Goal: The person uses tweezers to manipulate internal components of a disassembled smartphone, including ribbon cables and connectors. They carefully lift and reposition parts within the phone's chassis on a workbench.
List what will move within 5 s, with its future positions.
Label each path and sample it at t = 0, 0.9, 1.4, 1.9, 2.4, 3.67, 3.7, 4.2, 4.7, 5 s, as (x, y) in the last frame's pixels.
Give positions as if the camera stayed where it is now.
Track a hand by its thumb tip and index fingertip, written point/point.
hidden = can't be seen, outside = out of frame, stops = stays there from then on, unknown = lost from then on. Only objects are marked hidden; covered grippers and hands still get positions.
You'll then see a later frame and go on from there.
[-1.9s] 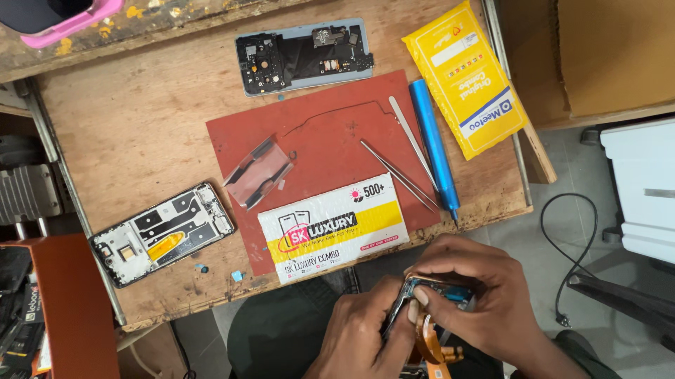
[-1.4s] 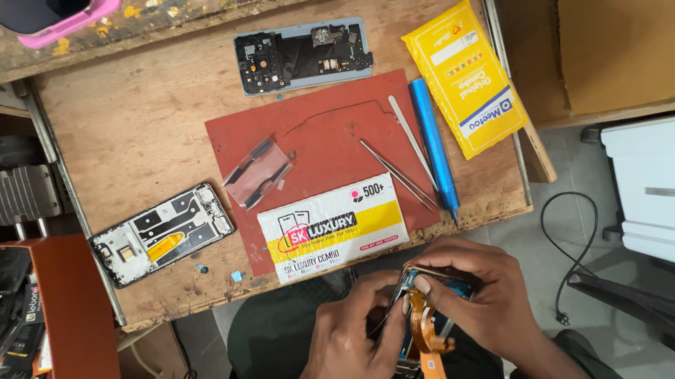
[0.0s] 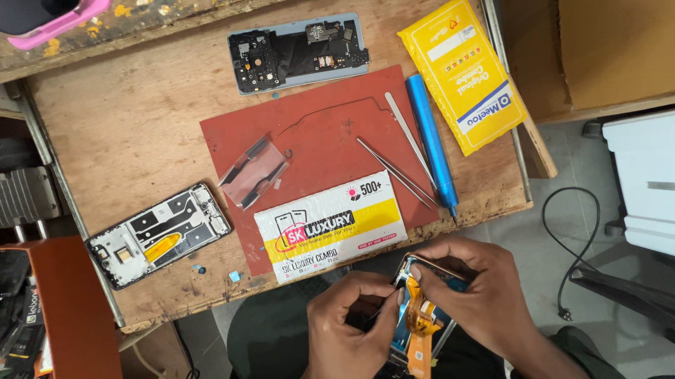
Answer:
phone chassis with orange ribbon cables: (417, 321) (410, 320) (408, 324) (407, 321) (404, 326) (416, 325) stops
left hand: (396, 294)/(390, 288) (401, 303)/(400, 283) (395, 301)/(391, 275) (394, 301)/(395, 276) (405, 296)/(395, 290) (417, 307)/(410, 298) stops
right hand: (417, 273)/(415, 260) (430, 279)/(418, 259) (422, 283)/(407, 259) (424, 278)/(407, 258) (424, 285)/(404, 265) (444, 308)/(429, 278) (444, 307)/(429, 279) (442, 305)/(427, 282) (440, 307)/(429, 282) (436, 306)/(425, 278)

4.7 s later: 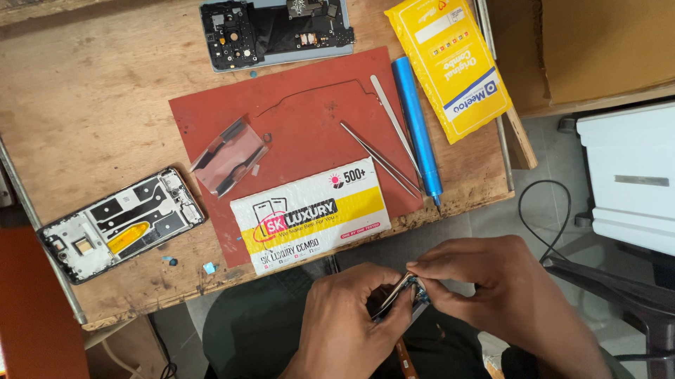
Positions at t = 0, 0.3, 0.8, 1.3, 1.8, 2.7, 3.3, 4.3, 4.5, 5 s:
phone chassis with orange ribbon cables: (402, 314) (399, 312) (399, 315) (390, 320) (391, 320) (406, 322) (404, 324) (398, 324) stops
left hand: (407, 297)/(398, 287) (403, 296)/(394, 290) (403, 295)/(393, 294) (396, 285)/(393, 286) (390, 281)/(387, 279) (410, 297)/(405, 291) (404, 296)/(397, 293) (397, 291)/(392, 297) (390, 282)/(382, 284) (390, 282)/(390, 276)
right hand: (425, 295)/(415, 269) (421, 294)/(411, 265) (422, 293)/(414, 271) (425, 286)/(410, 264) (419, 292)/(403, 266) (441, 298)/(430, 280) (439, 302)/(425, 281) (424, 293)/(409, 276) (421, 295)/(405, 261) (422, 292)/(409, 265)

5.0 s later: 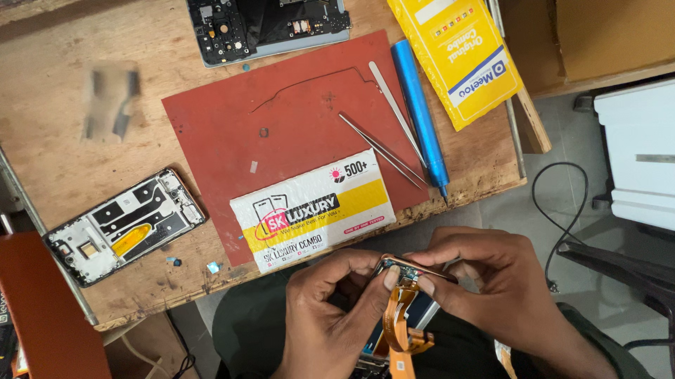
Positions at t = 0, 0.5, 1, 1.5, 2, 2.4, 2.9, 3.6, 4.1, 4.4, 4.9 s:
phone chassis with orange ribbon cables: (395, 318) (396, 319) (397, 319) (396, 319) (395, 317) (397, 317) (401, 318) (393, 316) (381, 308) (390, 313) (404, 320)
left hand: (390, 276)/(391, 269) (390, 279)/(390, 275) (391, 280)/(389, 275) (391, 280)/(389, 275) (386, 277)/(384, 277) (389, 276)/(388, 277) (390, 281)/(390, 271) (380, 274)/(376, 263) (370, 262)/(369, 255) (380, 270)/(376, 259) (388, 282)/(390, 274)
right hand: (425, 285)/(411, 257) (424, 289)/(412, 261) (422, 290)/(409, 262) (423, 288)/(411, 266) (422, 288)/(408, 265) (421, 284)/(406, 259) (427, 287)/(411, 259) (451, 262)/(411, 257) (431, 278)/(411, 244) (424, 285)/(410, 246) (421, 293)/(407, 265)

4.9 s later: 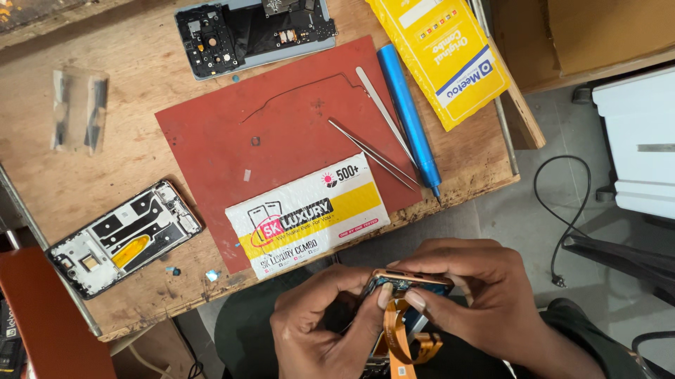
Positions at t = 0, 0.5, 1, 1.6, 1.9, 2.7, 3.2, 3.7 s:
left hand: (380, 288)/(381, 280) (387, 295)/(385, 282) (391, 296)/(389, 283) (393, 296)/(389, 283) (392, 294)/(389, 280) stops
right hand: (414, 297)/(398, 270) (411, 298)/(398, 271) (409, 293)/(399, 264) (408, 295)/(394, 263) (407, 293)/(393, 262) (406, 293)/(390, 263) (405, 292)/(390, 258) (408, 297)/(388, 265)

